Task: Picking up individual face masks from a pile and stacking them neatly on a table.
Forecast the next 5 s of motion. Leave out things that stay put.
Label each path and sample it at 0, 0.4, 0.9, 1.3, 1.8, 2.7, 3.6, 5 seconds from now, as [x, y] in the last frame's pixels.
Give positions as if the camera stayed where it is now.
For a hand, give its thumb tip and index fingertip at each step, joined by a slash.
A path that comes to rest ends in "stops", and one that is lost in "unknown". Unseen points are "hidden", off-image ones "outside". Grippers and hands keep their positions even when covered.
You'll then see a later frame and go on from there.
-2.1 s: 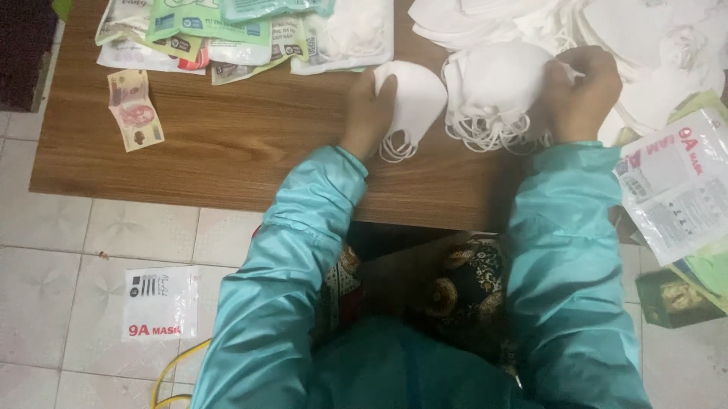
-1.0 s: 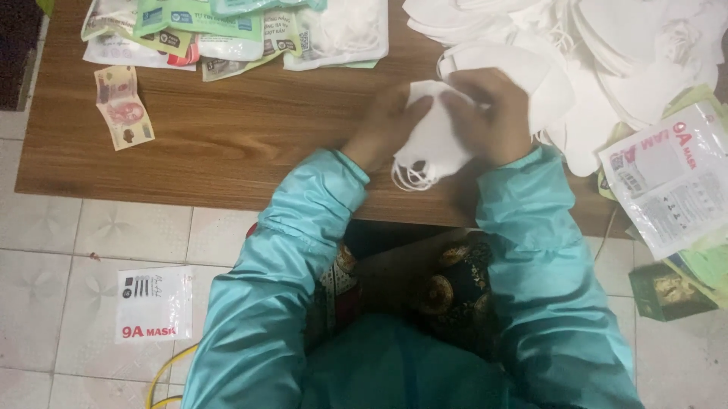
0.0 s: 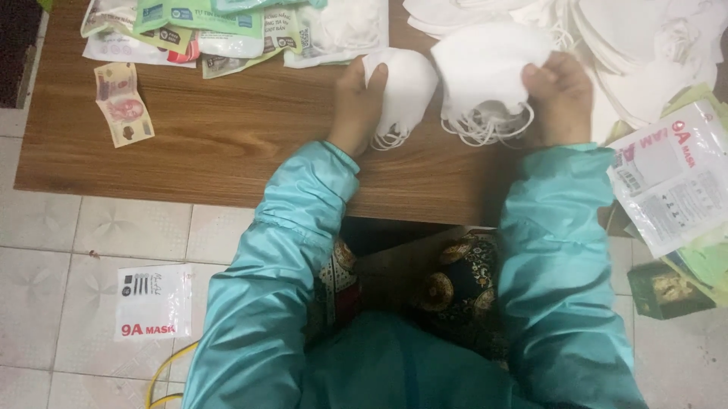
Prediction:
stack of white face masks: [404, 91] [410, 97] [409, 96] [405, 100] [405, 99] [410, 101] [413, 104] [423, 100]
white face mask: [489, 64] [421, 80] hidden hidden hidden hidden hidden hidden
left hand: [380, 67]/[387, 63] [371, 52]/[400, 58] [384, 73]/[389, 44] [384, 80]/[400, 76] [384, 80]/[399, 74] [394, 69]/[401, 75] [394, 70]/[400, 71] [404, 68]/[408, 72]
right hand: [521, 71]/[537, 68] [456, 90]/[465, 93] [510, 71]/[526, 54] [512, 85]/[526, 69] [513, 86]/[523, 76] [539, 135]/[546, 114] [542, 355]/[526, 335] [483, 98]/[508, 77]

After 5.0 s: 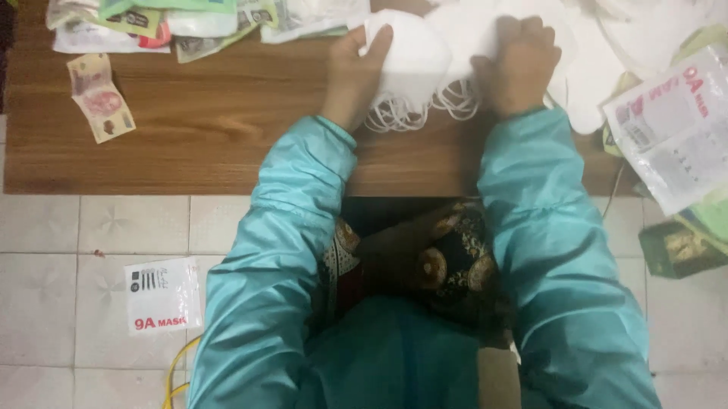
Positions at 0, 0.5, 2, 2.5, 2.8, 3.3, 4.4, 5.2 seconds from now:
stack of white face masks: [409, 61] [373, 24] [392, 46] [390, 50] [386, 52] [397, 71] [396, 70] [413, 73]
white face mask: hidden hidden [463, 56] [454, 54] [462, 50] [430, 74] hidden hidden
white face mask: hidden hidden hidden hidden hidden hidden [460, 41] [420, 65]
left hand: [387, 26]/[391, 31] [380, 20]/[377, 41] [364, 13]/[375, 18] [363, 16]/[375, 22] [361, 18]/[370, 27] [390, 30]/[407, 41] [376, 33]/[384, 32] [394, 33]/[406, 36]
right hand: [477, 56]/[502, 30] [480, 51]/[498, 45] [496, 53]/[505, 30] [464, 75]/[486, 47] [494, 45]/[498, 41] [463, 57]/[468, 56] [502, 21]/[511, 18] [453, 53]/[454, 54]

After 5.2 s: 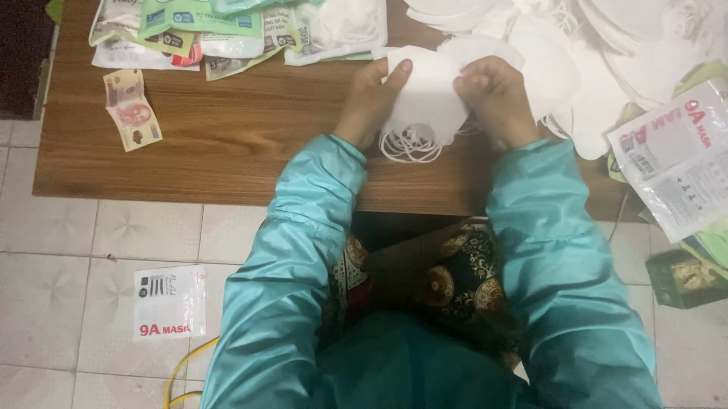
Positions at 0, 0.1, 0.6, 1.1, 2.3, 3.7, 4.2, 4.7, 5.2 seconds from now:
stack of white face masks: [423, 98] [422, 96] [400, 82] [408, 89] [424, 100] [422, 102] [423, 105] [420, 108] [426, 107]
white face mask: hidden hidden [466, 71] [493, 51] [432, 97] hidden hidden hidden hidden
left hand: [407, 61]/[418, 64] [403, 62]/[413, 63] [375, 48]/[385, 49] [381, 67]/[371, 19] [412, 66]/[418, 67] [414, 69]/[420, 67] stops
right hand: [461, 80]/[463, 81] [467, 77]/[467, 78] [489, 66]/[501, 53] [536, 42]/[543, 37] [459, 82]/[465, 68] [444, 86]/[451, 70] [444, 92]/[452, 78] [484, 77]/[490, 70] [470, 88]/[469, 81]

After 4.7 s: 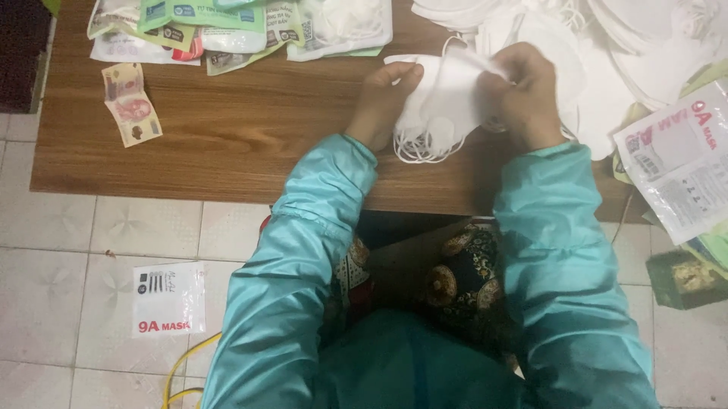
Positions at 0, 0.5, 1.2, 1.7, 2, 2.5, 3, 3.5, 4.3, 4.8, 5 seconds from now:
stack of white face masks: [428, 107] [436, 107] [443, 112] [439, 116] [433, 117] [427, 117] [503, 70] [509, 59] stops
small bunch of white face masks: hidden hidden hidden hidden hidden [396, 55] [409, 71] [419, 82] [428, 95] stops
white face mask: hidden hidden hidden hidden hidden hidden hidden [517, 55] [444, 106] hidden hidden
left hand: [421, 68]/[424, 70] [422, 69]/[425, 68] [439, 75]/[445, 77] [440, 61]/[429, 55] [421, 66]/[425, 81] [353, 32]/[360, 33] [371, 52]/[357, 11] [397, 63]/[410, 53] [424, 66]/[428, 70] [409, 71]/[418, 52] [409, 71]/[420, 49]
right hand: [491, 76]/[497, 69] [477, 87]/[477, 80] [471, 78]/[478, 74] [499, 59]/[506, 58] [454, 80]/[458, 80] [430, 118]/[450, 55] [515, 78]/[546, 43] [558, 59]/[565, 53] [464, 77]/[467, 76] [513, 78]/[547, 59] [511, 78]/[544, 58]

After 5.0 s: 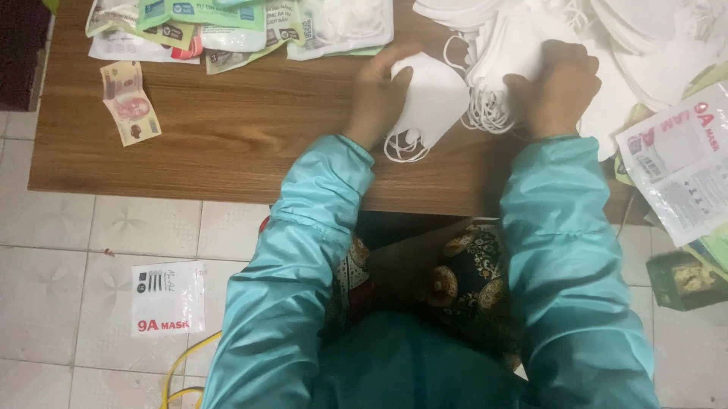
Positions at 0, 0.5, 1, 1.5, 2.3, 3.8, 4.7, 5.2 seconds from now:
small bunch of white face masks: [432, 100] [431, 100] [430, 101] [430, 100] [424, 96] [411, 82] [429, 91] [429, 88]
white face mask: hidden hidden hidden hidden hidden [490, 56] [433, 86] hidden
left hand: [410, 71]/[421, 49] [409, 71]/[421, 66] [409, 72]/[421, 66] [409, 72]/[422, 66] [409, 66]/[417, 60] [394, 56]/[393, 70] [404, 67]/[409, 57] [405, 70]/[420, 63]
right hand: [512, 78]/[545, 59] [524, 78]/[542, 54] [518, 81]/[540, 52] [527, 75]/[540, 56] [520, 64]/[535, 51] [529, 51]/[536, 45] [518, 70]/[537, 48] [526, 74]/[537, 58]

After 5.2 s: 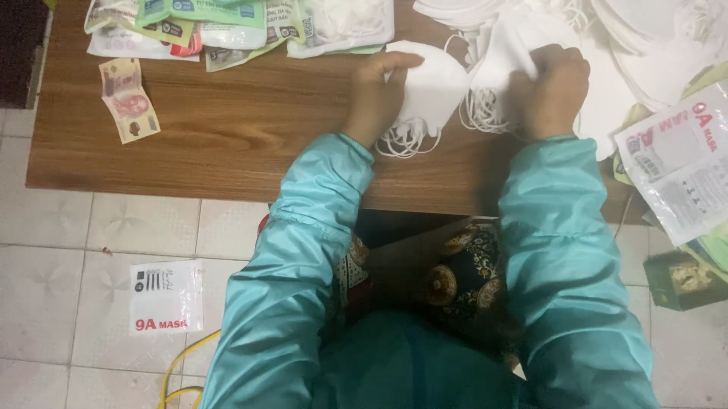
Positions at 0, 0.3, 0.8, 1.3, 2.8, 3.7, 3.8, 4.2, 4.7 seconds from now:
white face mask: [505, 57] [499, 55] [438, 89] hidden hidden hidden hidden hidden hidden
white face mask: hidden hidden hidden [510, 58] [441, 85] hidden hidden hidden hidden
white face mask: hidden hidden hidden hidden hidden [505, 65] [521, 60] [457, 89] [441, 88]
left hand: [404, 70]/[420, 63] [401, 64]/[411, 57] [414, 66]/[412, 79] [414, 69]/[408, 81] [417, 54]/[402, 86] [411, 68]/[410, 86] [410, 67]/[407, 84] [418, 65]/[404, 87] [415, 68]/[413, 82]
right hand: [524, 75]/[535, 59] [507, 68]/[530, 43] [473, 82]/[485, 58] [528, 79]/[553, 50] [457, 99]/[457, 74] [545, 60]/[554, 54] [559, 50]/[565, 49] [490, 70]/[492, 68] [527, 70]/[551, 47]

